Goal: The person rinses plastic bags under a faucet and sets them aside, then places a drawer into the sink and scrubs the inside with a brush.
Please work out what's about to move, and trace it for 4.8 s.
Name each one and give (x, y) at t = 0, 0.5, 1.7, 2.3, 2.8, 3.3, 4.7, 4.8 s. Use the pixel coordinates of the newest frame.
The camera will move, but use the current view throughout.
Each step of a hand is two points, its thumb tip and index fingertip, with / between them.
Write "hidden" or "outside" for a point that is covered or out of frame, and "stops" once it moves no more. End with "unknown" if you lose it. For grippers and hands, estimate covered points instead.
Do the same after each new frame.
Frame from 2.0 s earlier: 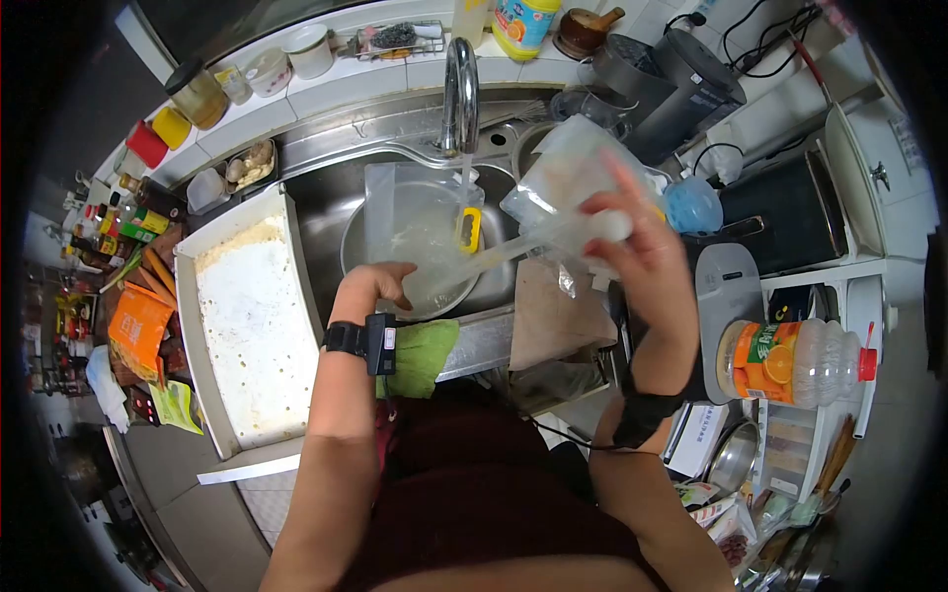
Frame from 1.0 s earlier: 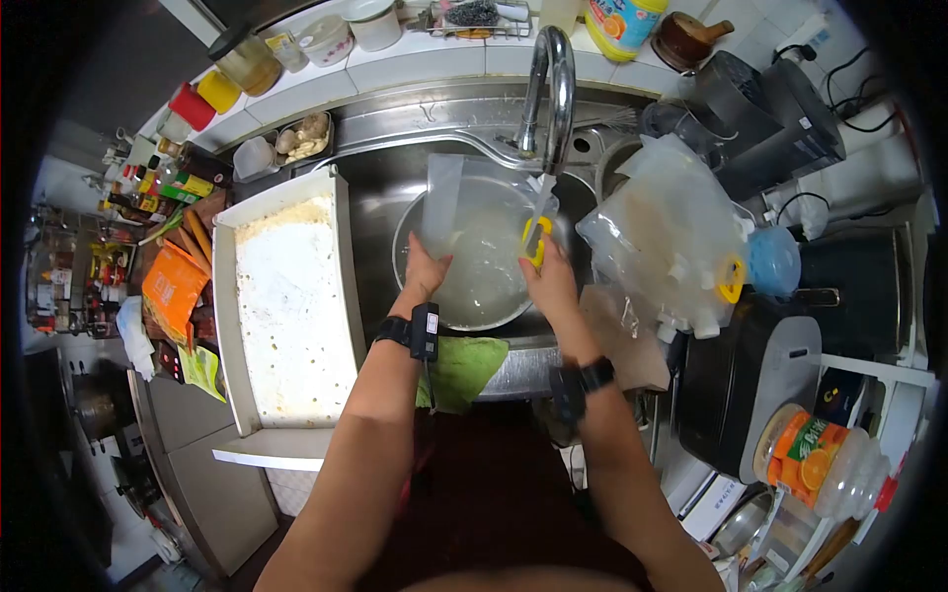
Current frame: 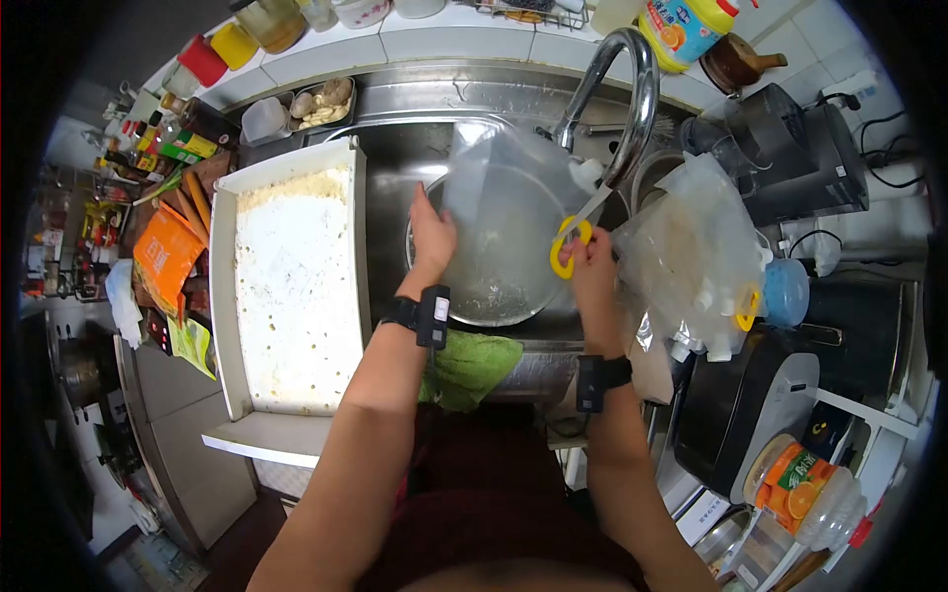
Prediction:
clear plastic spout bag with yellow handle: (512, 215) (504, 225) (515, 271) (497, 251) (507, 232) (496, 227) (506, 226) (505, 227)
left hand: (445, 206)/(420, 180) (505, 272)/(485, 228) (506, 204)/(488, 188) (472, 181)/(477, 171) (467, 181)/(472, 181) (443, 181)/(468, 181) (502, 279)/(483, 236) (499, 276)/(482, 235)
right hand: (575, 241)/(579, 233) (560, 254)/(565, 246) (568, 264)/(567, 249) (558, 241)/(565, 227) (475, 198)/(495, 168) (462, 246)/(455, 217) (506, 297)/(511, 297) (506, 292)/(508, 294)

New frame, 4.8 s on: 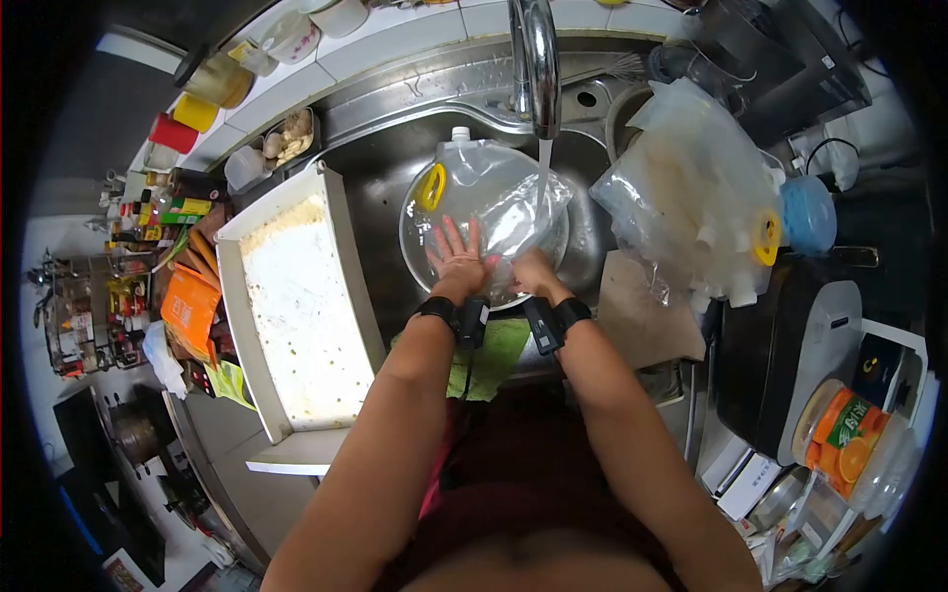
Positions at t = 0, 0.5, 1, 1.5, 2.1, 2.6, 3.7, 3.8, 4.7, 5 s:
clear plastic spout bag with yellow handle: (493, 207) (496, 220) (497, 216) (519, 217) (475, 226) (483, 212) (485, 208) (487, 208) (406, 212) (483, 202)
left hand: (497, 258)/(471, 220) (498, 224)/(492, 190) (482, 245)/(458, 214) (445, 229)/(460, 248) (400, 218)/(426, 199) (415, 233)/(444, 224) (448, 249)/(448, 261) (453, 255)/(452, 258) (401, 224)/(444, 216) (423, 226)/(436, 232)
right hand: (511, 272)/(514, 273) (525, 268)/(521, 264) (532, 259)/(525, 257) (560, 251)/(558, 250) (487, 231)/(501, 213) (444, 254)/(442, 227) (516, 265)/(501, 239) (517, 263)/(506, 239) (447, 272)/(451, 268) (547, 260)/(546, 254)

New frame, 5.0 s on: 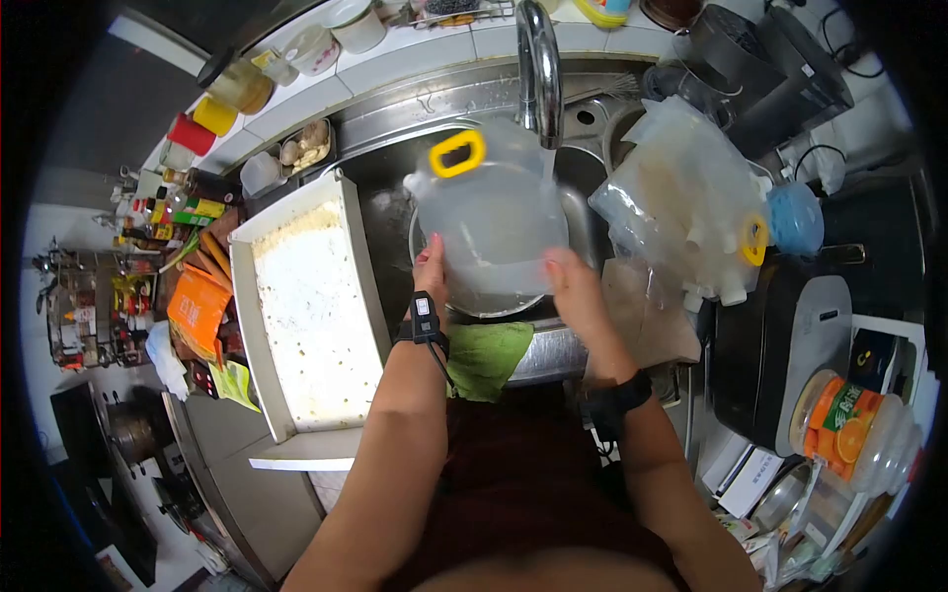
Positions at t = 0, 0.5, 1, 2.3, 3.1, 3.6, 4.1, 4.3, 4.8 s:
clear plastic spout bag with yellow handle: (490, 212) (519, 231) (502, 219) (443, 193) (447, 211) (494, 211) (516, 215) (518, 206) (506, 259)
left hand: (432, 235)/(444, 242) (501, 242)/(454, 234) (479, 240)/(439, 228) (398, 219)/(388, 224) (419, 266)/(408, 268) (457, 255)/(450, 256) (490, 242)/(478, 242) (481, 242)/(474, 235) (456, 345)/(462, 284)
right hand: (550, 262)/(549, 258) (561, 266)/(568, 275) (533, 259)/(532, 258) (432, 246)/(450, 209) (457, 163)/(460, 158) (560, 165)/(527, 176) (544, 171)/(549, 176) (551, 169)/(557, 172) (542, 248)/(558, 237)

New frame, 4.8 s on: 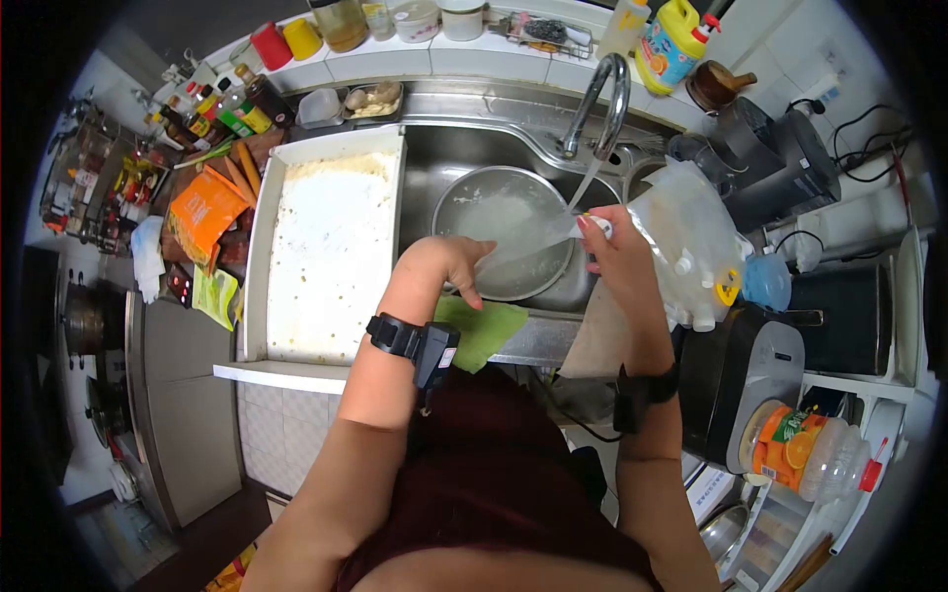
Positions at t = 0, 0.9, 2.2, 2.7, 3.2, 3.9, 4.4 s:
clear plastic spout bag with yellow handle: (530, 241) (538, 229) (678, 233) stops
left hand: (473, 297)/(490, 249) (463, 273)/(473, 237) (503, 299)/(492, 303) stops
right hand: (583, 221)/(592, 221) (615, 211)/(626, 217) (517, 297)/(522, 302) (517, 300)/(523, 308) stops

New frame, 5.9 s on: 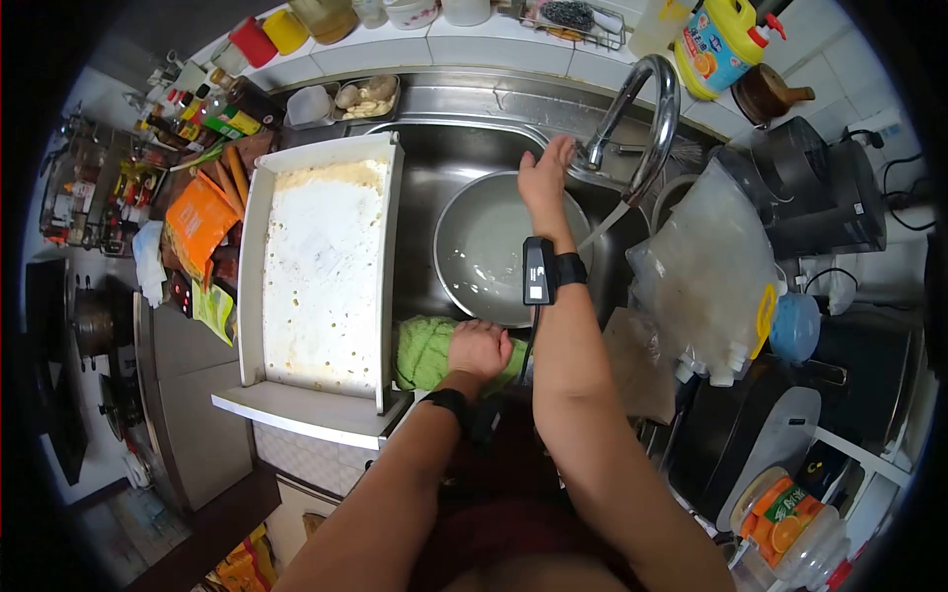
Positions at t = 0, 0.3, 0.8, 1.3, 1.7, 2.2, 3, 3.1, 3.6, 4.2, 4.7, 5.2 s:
white drawer with steel front: (321, 277) (321, 277) (321, 277) (321, 277) (321, 277) (325, 279) (337, 285) (347, 284) (413, 294) (426, 295) (431, 318) (420, 322)
left hand: (506, 336)/(498, 335) (504, 335)/(496, 336) (504, 335)/(494, 338) (507, 353)/(488, 310) (281, 436)/(291, 428) (228, 396)/(246, 381) (237, 399)/(243, 393) (245, 405)/(251, 386) (262, 394)/(285, 388) (280, 403)/(303, 393) (293, 412)/(317, 403) (291, 413)/(316, 405)
right hand: (528, 155)/(565, 136) (522, 155)/(562, 141) (564, 283)/(581, 280) (554, 292)/(569, 284) (399, 336)/(419, 312) (360, 321)/(385, 301) (363, 338)/(370, 283) (361, 347)/(374, 284) (413, 405)/(440, 310) (425, 395)/(457, 297) (441, 405)/(475, 322) (405, 401)/(446, 329)

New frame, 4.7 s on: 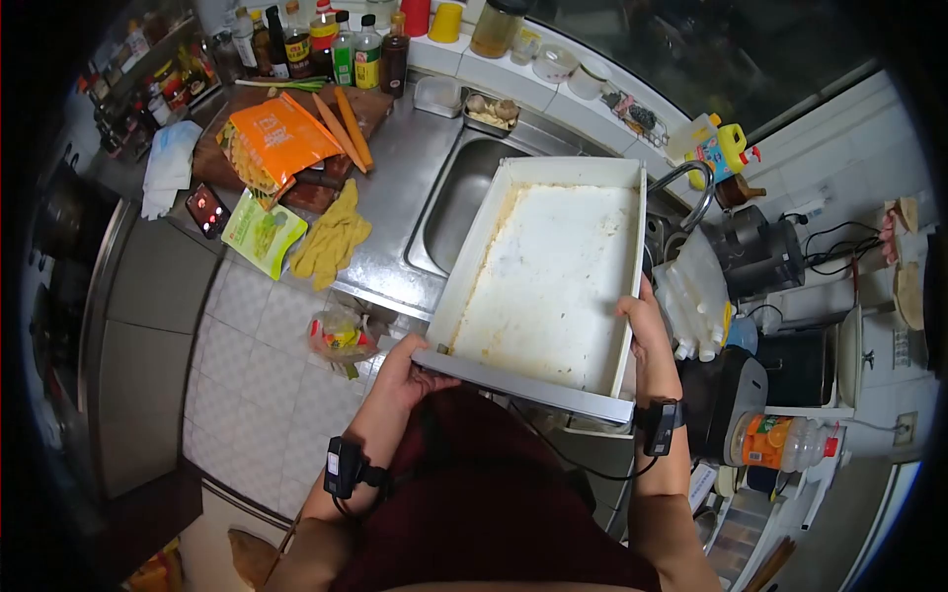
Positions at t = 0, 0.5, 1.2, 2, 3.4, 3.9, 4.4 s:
white drawer with steel front: (548, 281) (543, 282) (540, 290) (540, 295) (525, 292) (517, 277) (525, 282)
left hand: (424, 338)/(441, 336) (414, 341)/(435, 340) (412, 348)/(431, 343) (413, 358)/(422, 351) (402, 295)/(372, 277) (389, 274)/(364, 253) (401, 299)/(376, 282)
right hand: (619, 309)/(627, 267) (609, 298)/(625, 262) (608, 311)/(620, 278) (608, 325)/(618, 290) (615, 292)/(604, 290) (616, 281)/(613, 284) (616, 277)/(609, 284)

